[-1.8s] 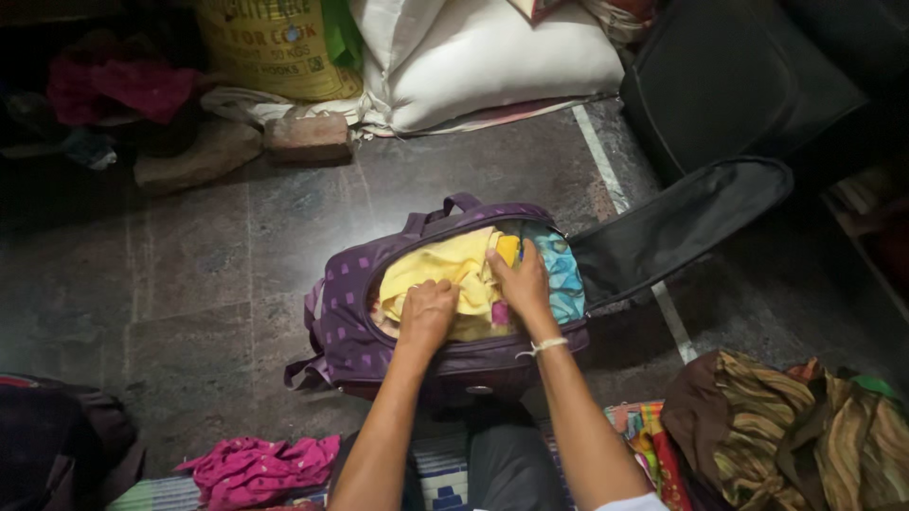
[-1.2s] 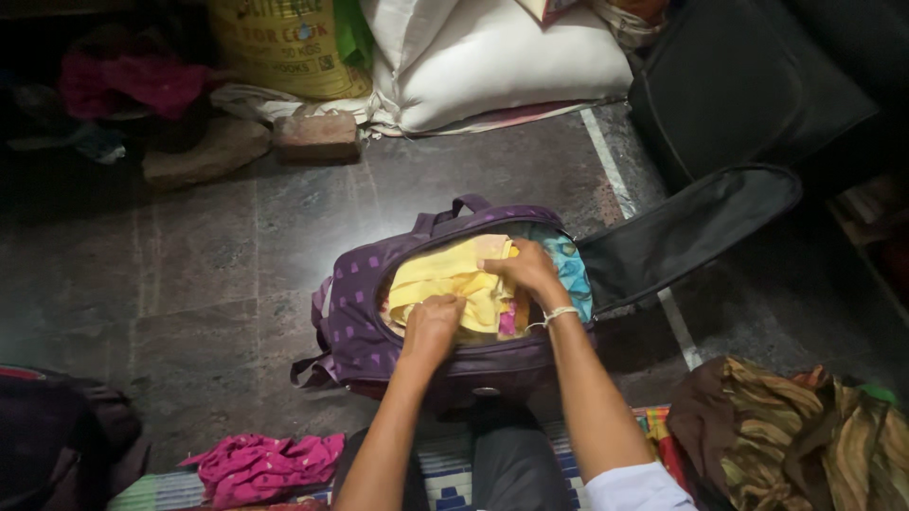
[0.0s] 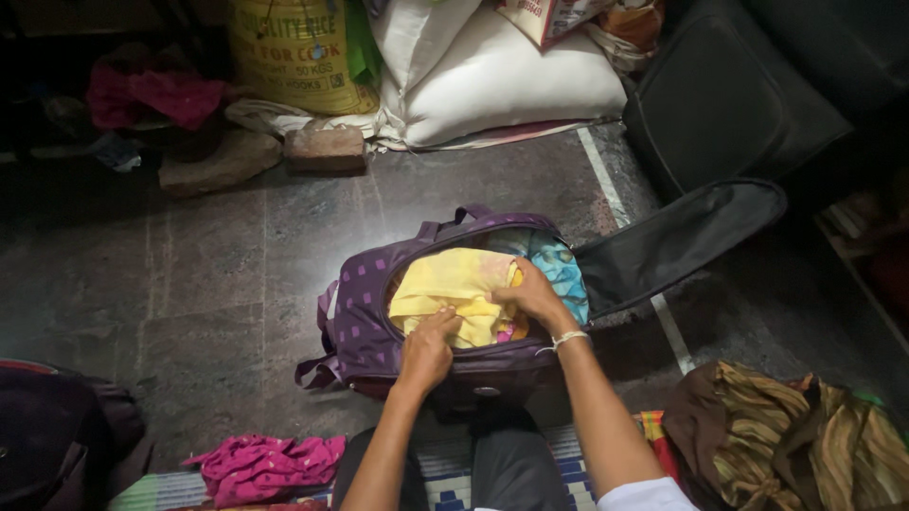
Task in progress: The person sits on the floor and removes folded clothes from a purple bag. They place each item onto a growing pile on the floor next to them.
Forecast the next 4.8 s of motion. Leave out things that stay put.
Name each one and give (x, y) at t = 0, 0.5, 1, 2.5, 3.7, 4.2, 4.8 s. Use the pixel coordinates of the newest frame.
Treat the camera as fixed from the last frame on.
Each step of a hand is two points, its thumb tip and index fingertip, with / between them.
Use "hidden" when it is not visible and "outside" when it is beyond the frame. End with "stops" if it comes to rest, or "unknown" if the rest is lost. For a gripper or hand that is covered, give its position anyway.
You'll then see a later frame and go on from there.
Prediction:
yellow floral folded cloth: (454, 291) (455, 291) (473, 293) (407, 469) outside outside outside
left hand: (444, 334)/(457, 318) (443, 326)/(444, 303) (456, 304)/(400, 279) (397, 445)/(418, 406) outside outside outside
right hand: (490, 296)/(499, 270) (492, 296)/(501, 273) (504, 299)/(518, 273) (418, 496)/(423, 449) outside/(354, 489) outside outside

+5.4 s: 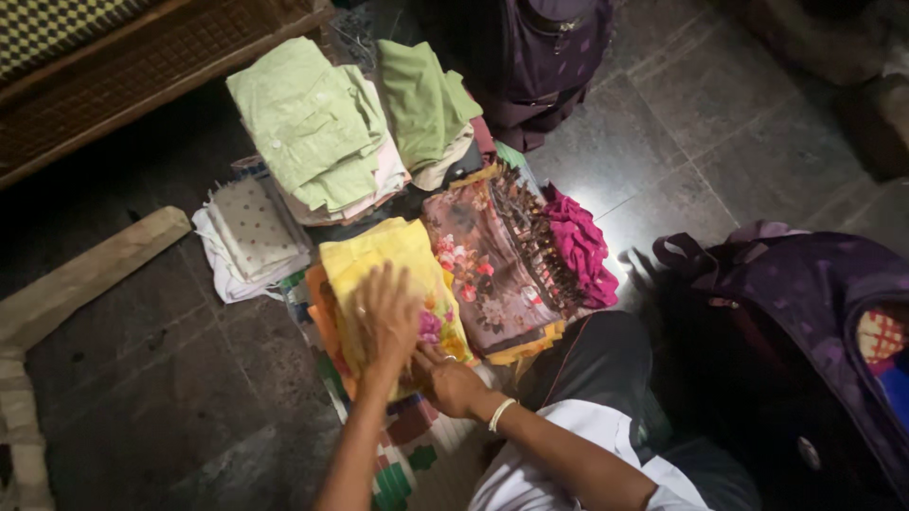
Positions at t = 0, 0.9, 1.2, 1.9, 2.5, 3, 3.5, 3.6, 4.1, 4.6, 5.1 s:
blue and pink folded sari: (895, 390) (895, 390) (895, 390) (895, 390) (895, 390) (895, 390) (895, 390) (895, 390) (895, 390) outside outside
left hand: (415, 296)/(402, 269) (426, 291)/(405, 256) (431, 286)/(412, 252) (425, 284)/(409, 249) (566, 314)/(566, 290) (706, 367)/(701, 357) (716, 417)/(712, 407) (712, 426)/(709, 416) (731, 420)/(730, 414) (762, 436)/(762, 431) (889, 435)/outside
right hand: (422, 392)/(412, 351) (454, 400)/(438, 354) (455, 390)/(436, 352) (465, 399)/(457, 355) (555, 379)/(559, 352) (673, 405)/(673, 377) (842, 422)/(842, 411) (881, 431)/(878, 423) outside outside outside

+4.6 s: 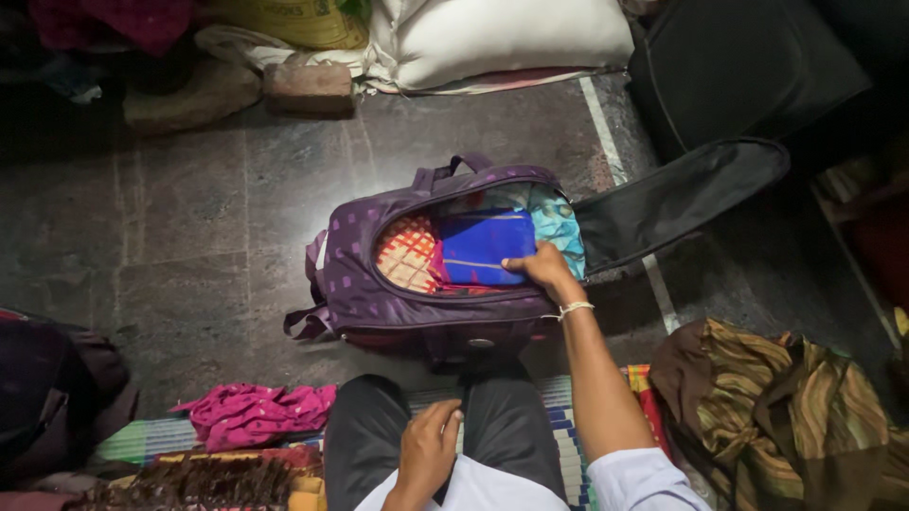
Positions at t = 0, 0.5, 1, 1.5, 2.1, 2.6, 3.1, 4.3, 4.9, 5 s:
blue and pink folded sari: (483, 250) (485, 253) (494, 252) (493, 241) (487, 248) (484, 258) (481, 262) (462, 239) (409, 282) (404, 298)
left hand: (456, 414)/(457, 404) (474, 326)/(465, 286) (485, 323)/(469, 292) (481, 272)/(481, 234) (443, 228)/(445, 213) (465, 293)/(481, 283) (464, 295)/(476, 294) (459, 280)/(458, 275) (390, 284)/(415, 263) (384, 294)/(409, 274)
right hand: (506, 265)/(513, 254) (508, 257)/(508, 254) (524, 248)/(523, 248) (518, 236)/(516, 237) (539, 246)/(539, 241) (517, 223)/(530, 219) (498, 267)/(521, 229) (493, 253)/(504, 225) (423, 365)/(414, 331) (415, 389)/(401, 349)

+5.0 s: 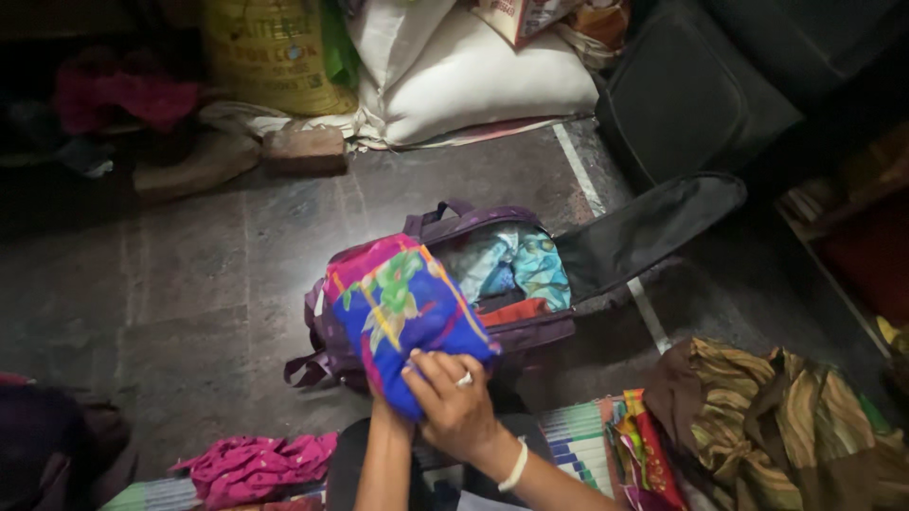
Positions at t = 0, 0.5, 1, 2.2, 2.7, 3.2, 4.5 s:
blue and pink folded sari: (408, 321) (399, 405) (403, 445) outside outside outside outside
left hand: (388, 319)/(411, 300) (403, 378)/(429, 371) (370, 425)/(394, 416) outside outside outside outside
right hand: (419, 406)/(407, 366) (458, 420)/(485, 370) (435, 470)/(411, 445) outside outside outside outside

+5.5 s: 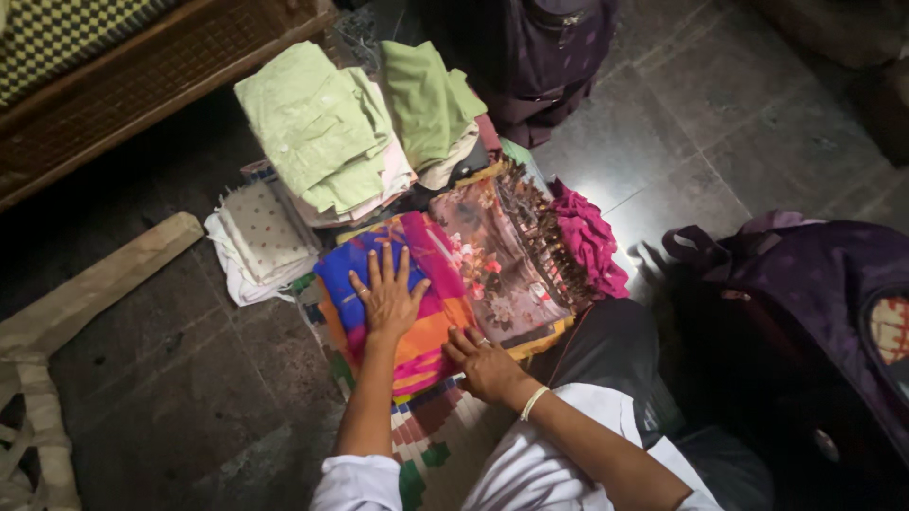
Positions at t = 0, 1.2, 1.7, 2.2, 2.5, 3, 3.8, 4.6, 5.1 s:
red and cream checked cloth: (889, 329) (889, 329) (889, 329) (889, 329) (889, 329) (864, 327) (891, 336) (875, 334) (855, 339)
left hand: (427, 282)/(403, 249) (653, 310)/(654, 307) (814, 423)/(805, 412) (854, 431)/(850, 420) (842, 421)/(843, 410) (853, 428)/(887, 399) (827, 419)/(879, 395) (841, 379)/(864, 370) (839, 404)/(866, 377)
right hand: (462, 387)/(446, 344) (658, 367)/(660, 340) (800, 416)/(799, 398) (878, 432)/(877, 418) outside (849, 348)/(853, 350) (865, 353)/(867, 350) (855, 352)/(846, 353) (856, 359)/(855, 352)

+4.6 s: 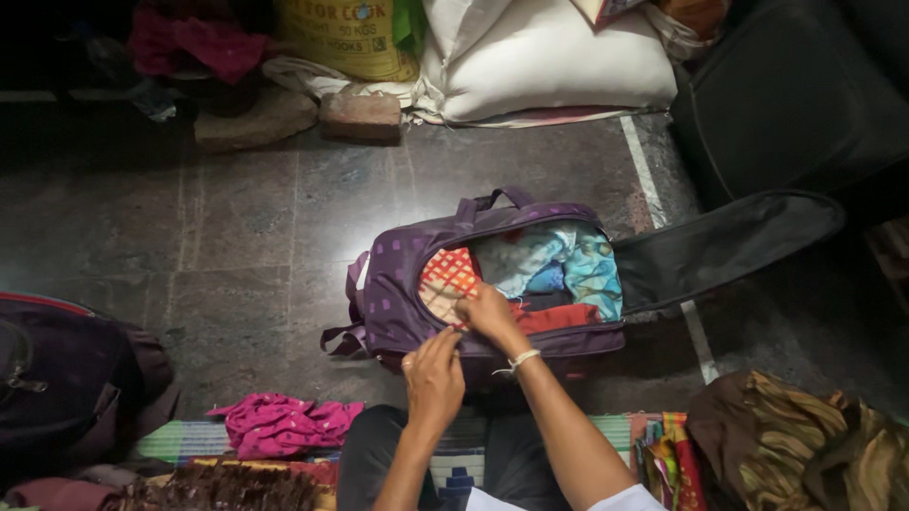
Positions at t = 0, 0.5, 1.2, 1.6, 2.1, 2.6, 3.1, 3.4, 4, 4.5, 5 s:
red and cream checked cloth: (450, 284) (457, 286) (453, 283) (450, 296) (454, 298) (463, 289) (468, 282) (459, 285) (451, 287) (460, 284) (481, 291)
left hand: (456, 354)/(456, 333) (476, 363)/(465, 330) (447, 287)/(424, 284) (426, 297)/(422, 284) (452, 328)/(452, 299) (470, 337)/(466, 304) (489, 329)/(480, 294) (444, 312)/(442, 296) (437, 304)/(429, 284) (453, 311)/(455, 290) (440, 248)/(447, 269)
right hand: (459, 305)/(462, 304) (474, 293)/(470, 287) (441, 316)/(441, 309) (474, 280)/(478, 267) (460, 270)/(466, 273) (484, 290)/(477, 280) (495, 280)/(494, 269) (486, 288)/(489, 279) (456, 277)/(453, 282) (466, 293)/(462, 276) (493, 304)/(486, 286)

